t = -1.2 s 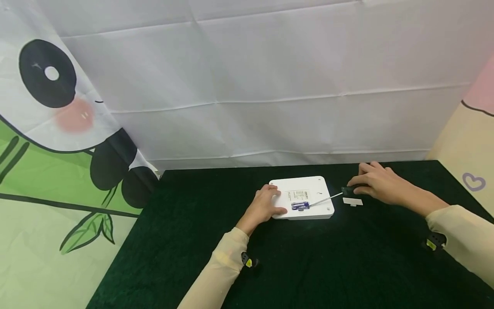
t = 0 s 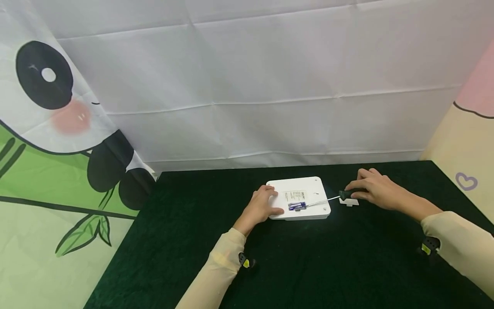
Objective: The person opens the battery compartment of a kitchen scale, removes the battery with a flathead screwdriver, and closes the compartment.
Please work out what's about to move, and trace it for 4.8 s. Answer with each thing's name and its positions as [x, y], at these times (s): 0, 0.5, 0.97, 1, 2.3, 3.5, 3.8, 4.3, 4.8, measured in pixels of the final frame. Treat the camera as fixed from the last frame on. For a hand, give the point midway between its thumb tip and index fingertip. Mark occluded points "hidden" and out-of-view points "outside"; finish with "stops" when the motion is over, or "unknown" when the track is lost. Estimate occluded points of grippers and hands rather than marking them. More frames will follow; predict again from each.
black-handled flathead screwdriver: [343, 196] [343, 190] [360, 180] [362, 179] [391, 184] stops
right hand: [341, 194] [341, 189] [356, 180] [358, 180] [380, 181] [299, 197] stops

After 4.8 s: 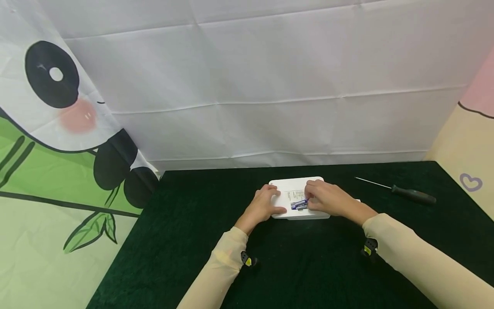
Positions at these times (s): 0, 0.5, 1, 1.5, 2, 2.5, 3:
blue and silver battery: [299, 203] [328, 192] [365, 192] [383, 199] [384, 202] hidden hidden
right hand: [301, 201] [327, 193] [363, 194] [381, 201] [382, 205] [362, 196] [339, 193]

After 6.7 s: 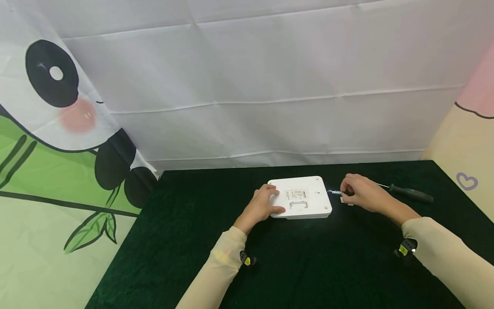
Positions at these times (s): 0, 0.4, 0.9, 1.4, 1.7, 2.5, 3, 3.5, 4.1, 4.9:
blue and silver battery: hidden [363, 194] [376, 200] [378, 202] hidden hidden hidden [381, 219] stops
white battery cover: [348, 202] [348, 202] [348, 202] [348, 202] [348, 202] [347, 205] [341, 207] [314, 206] [296, 215] [295, 215]

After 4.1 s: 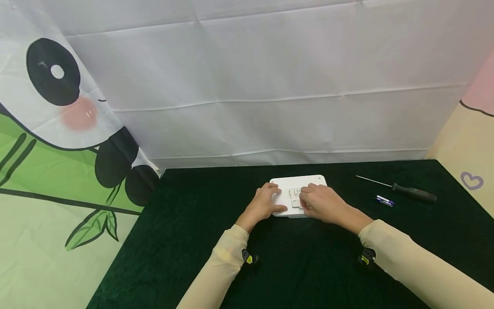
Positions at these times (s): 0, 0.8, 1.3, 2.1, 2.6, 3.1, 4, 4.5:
left hand: [277, 199] [277, 198] [277, 199] [277, 198] [261, 190] [263, 194] [263, 193] [265, 189]
right hand: [297, 208] [296, 207] [293, 191] [306, 186] [324, 191] [323, 194] [324, 191] [326, 186]

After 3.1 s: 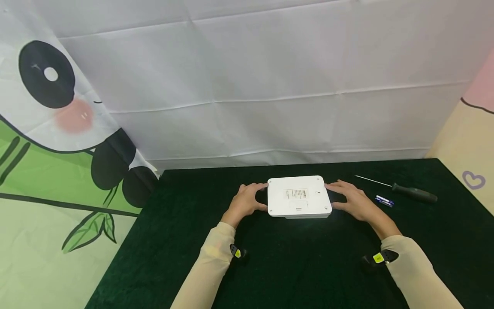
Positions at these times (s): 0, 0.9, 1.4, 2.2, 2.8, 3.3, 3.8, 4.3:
white kitchen scale: [299, 197] [300, 193] [301, 191] [306, 187] [302, 180] [300, 184] [299, 191] [301, 193]
left hand: [261, 195] [261, 193] [263, 190] [268, 187] [267, 178] [264, 179] [265, 187] [265, 189]
right hand: [321, 195] [322, 192] [324, 187] [330, 182] [324, 181] [321, 182] [318, 188] [318, 190]

